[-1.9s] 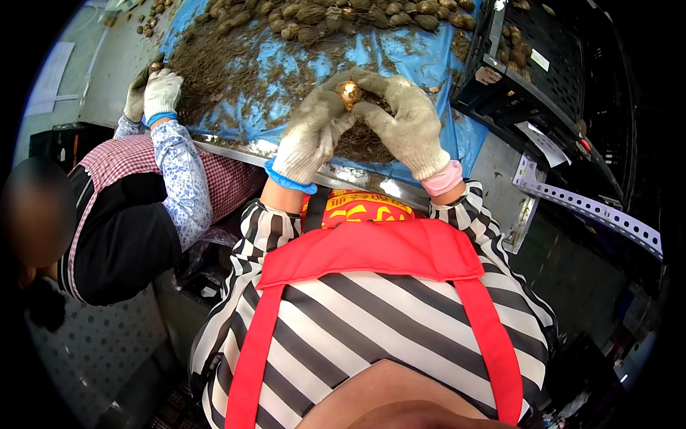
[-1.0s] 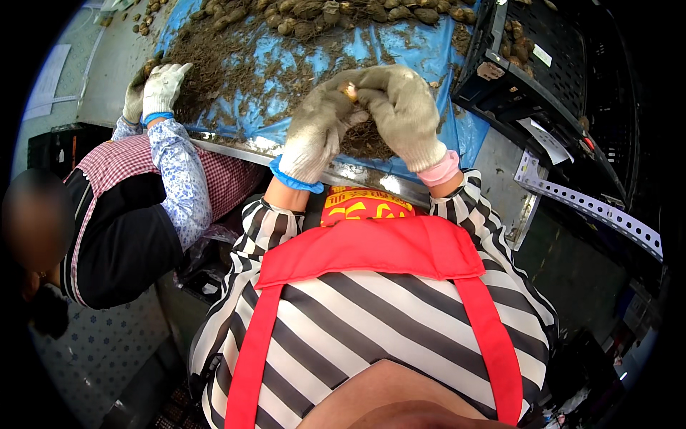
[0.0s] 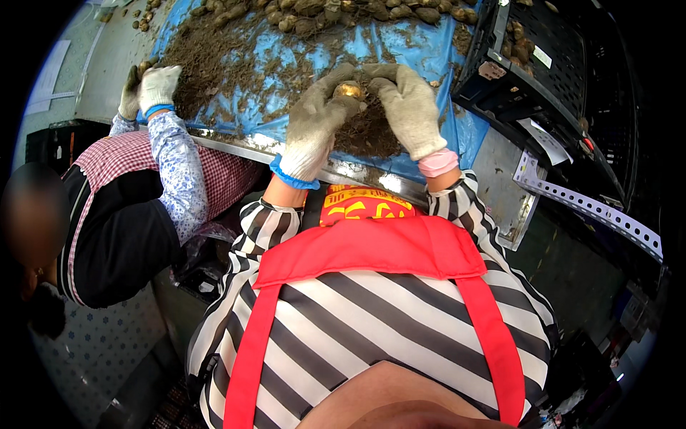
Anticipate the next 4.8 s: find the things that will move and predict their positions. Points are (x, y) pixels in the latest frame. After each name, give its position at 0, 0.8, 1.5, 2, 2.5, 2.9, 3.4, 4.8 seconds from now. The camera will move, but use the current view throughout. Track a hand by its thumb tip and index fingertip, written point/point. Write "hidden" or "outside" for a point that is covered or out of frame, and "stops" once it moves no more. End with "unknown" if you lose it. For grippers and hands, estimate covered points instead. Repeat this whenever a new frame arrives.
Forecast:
small brown taro root: (349, 92) (351, 103) (358, 104) (359, 101) (357, 107) (350, 102) (348, 98) (353, 109)
left hand: (353, 106)/(344, 72) (357, 119)/(340, 61) (362, 118)/(344, 62) (360, 119)/(342, 58) (362, 121)/(347, 64) (345, 124)/(338, 67) (349, 115)/(339, 65) (340, 120)/(343, 71)
right hand: (375, 85)/(370, 72) (366, 98)/(359, 81) (380, 88)/(377, 77) (374, 90)/(371, 81) (372, 95)/(366, 85) (371, 104)/(363, 93) (368, 103)/(361, 79) (389, 86)/(383, 71)

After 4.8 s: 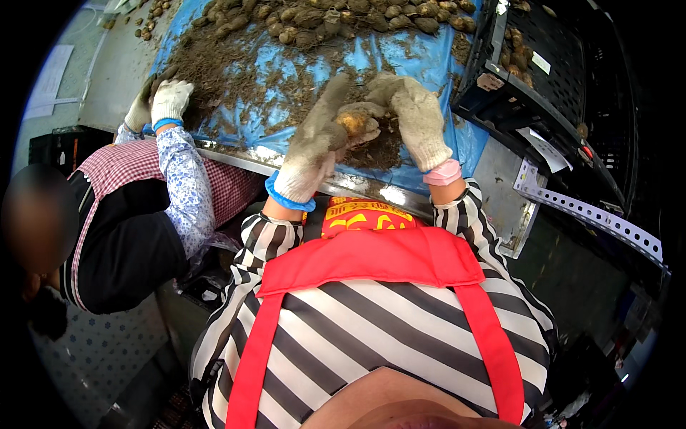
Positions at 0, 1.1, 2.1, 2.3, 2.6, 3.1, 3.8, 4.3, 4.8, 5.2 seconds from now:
small brown taro root: (352, 123) (353, 125) (351, 129) (353, 126) (350, 135) (353, 143) (352, 133) (355, 126) stops
left hand: (338, 135)/(341, 85) (346, 134)/(347, 86) (357, 146)/(344, 89) (356, 144)/(339, 85) (363, 148)/(342, 85) (363, 155)/(348, 87) (342, 144)/(357, 97) (345, 129)/(362, 102) (348, 134)/(358, 97) (343, 139)/(351, 97)
right hand: (387, 98)/(381, 83) (366, 117)/(358, 107) (365, 119)/(355, 105) (375, 108)/(364, 95) (361, 127)/(353, 113) (365, 134)/(357, 121) (362, 137)/(353, 111) (362, 134)/(359, 116) (363, 129)/(365, 112) (383, 116)/(383, 98)

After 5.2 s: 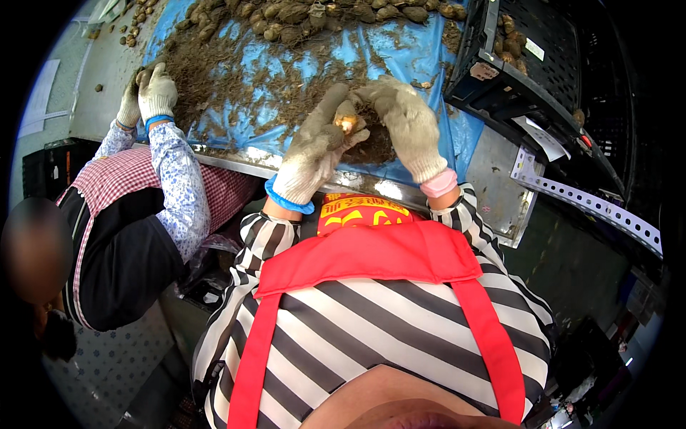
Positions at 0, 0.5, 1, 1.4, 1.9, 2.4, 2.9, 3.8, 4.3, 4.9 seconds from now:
small brown taro root: (345, 120) (343, 122) (349, 125) (350, 122) (350, 128) (349, 128) (349, 127) (344, 131) (361, 150) (346, 133)
left hand: (335, 136)/(342, 92) (335, 138)/(339, 92) (343, 137)/(344, 94) (348, 134)/(346, 92) (339, 145)/(336, 94) (338, 126)/(349, 99) (339, 127)/(348, 97) (326, 129)/(355, 107) (347, 147)/(361, 121) (338, 131)/(355, 105)
right hand: (375, 109)/(375, 92) (378, 106)/(367, 94) (366, 114)/(361, 102) (384, 92)/(380, 84) (378, 98)/(371, 88) (362, 110)/(359, 96) (359, 112)/(354, 101) (365, 126)/(355, 110) (360, 131)/(346, 121) (360, 130)/(370, 129)

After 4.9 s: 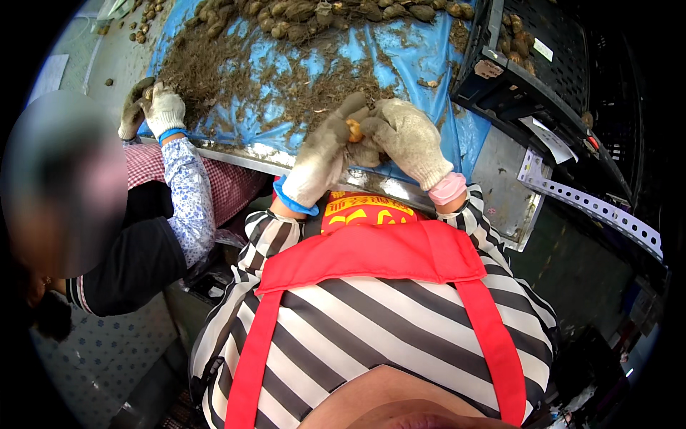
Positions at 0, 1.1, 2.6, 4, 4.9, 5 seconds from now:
small brown taro root: (353, 131) (368, 128) hidden hidden hidden hidden
left hand: (343, 129)/(362, 103) (367, 125)/(374, 100) (272, 118)/(267, 100) (280, 137)/(254, 117) (298, 114)/(299, 94) (310, 117)/(313, 96)
right hand: (367, 129)/(377, 127) (368, 93)/(358, 95) (415, 116)/(408, 112) (380, 38)/(376, 25) outside outside

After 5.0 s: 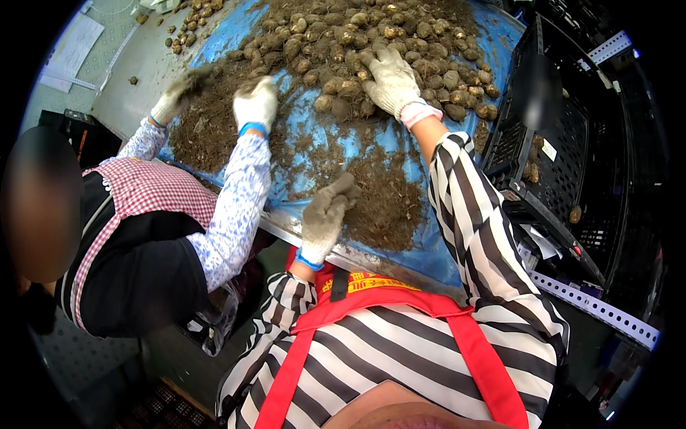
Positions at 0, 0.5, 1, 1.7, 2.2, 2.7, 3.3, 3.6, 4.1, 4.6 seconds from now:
small brown taro root: hidden (383, 125) (382, 170) (377, 171) (374, 172) (365, 173) (375, 179) (369, 181) (391, 206) (383, 203)
left hand: (339, 198)/(344, 178) (351, 171)/(352, 147) (380, 185)/(386, 156) (375, 188)/(380, 159) (369, 188)/(369, 152) (361, 196)/(361, 153) (365, 200)/(374, 166) (357, 199)/(362, 166) (386, 211)/(383, 183) (379, 219)/(376, 183)
right hand: (370, 82)/(367, 58) (383, 141)/(382, 104) (398, 167)/(393, 154) (387, 182)/(387, 174) (377, 181)/(392, 185) (394, 182)/(390, 156) (393, 167)/(380, 157) (373, 187)/(369, 160) (396, 194)/(379, 177) (399, 200)/(388, 187)

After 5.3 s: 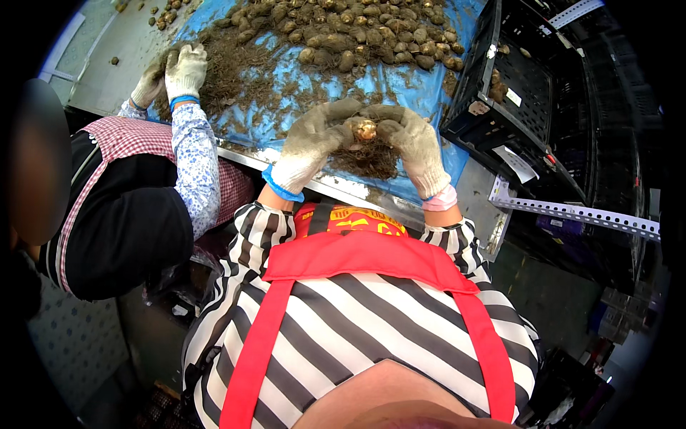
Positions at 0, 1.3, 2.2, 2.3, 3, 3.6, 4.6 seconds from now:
small brown taro root: (363, 130) (359, 136) (368, 125) (371, 124) (364, 111) (365, 127) (360, 116)
left hand: (346, 133)/(347, 105) (362, 157)/(347, 91) (380, 144)/(362, 91) (379, 143)/(363, 90) (370, 126)/(351, 85) (362, 126)/(372, 105) (341, 107)/(375, 110)
right hand: (381, 125)/(374, 113) (386, 120)/(377, 110) (384, 131)/(381, 128) (389, 119)/(382, 116) (395, 127)/(390, 119) (377, 112)/(368, 98) (363, 120)/(361, 99)

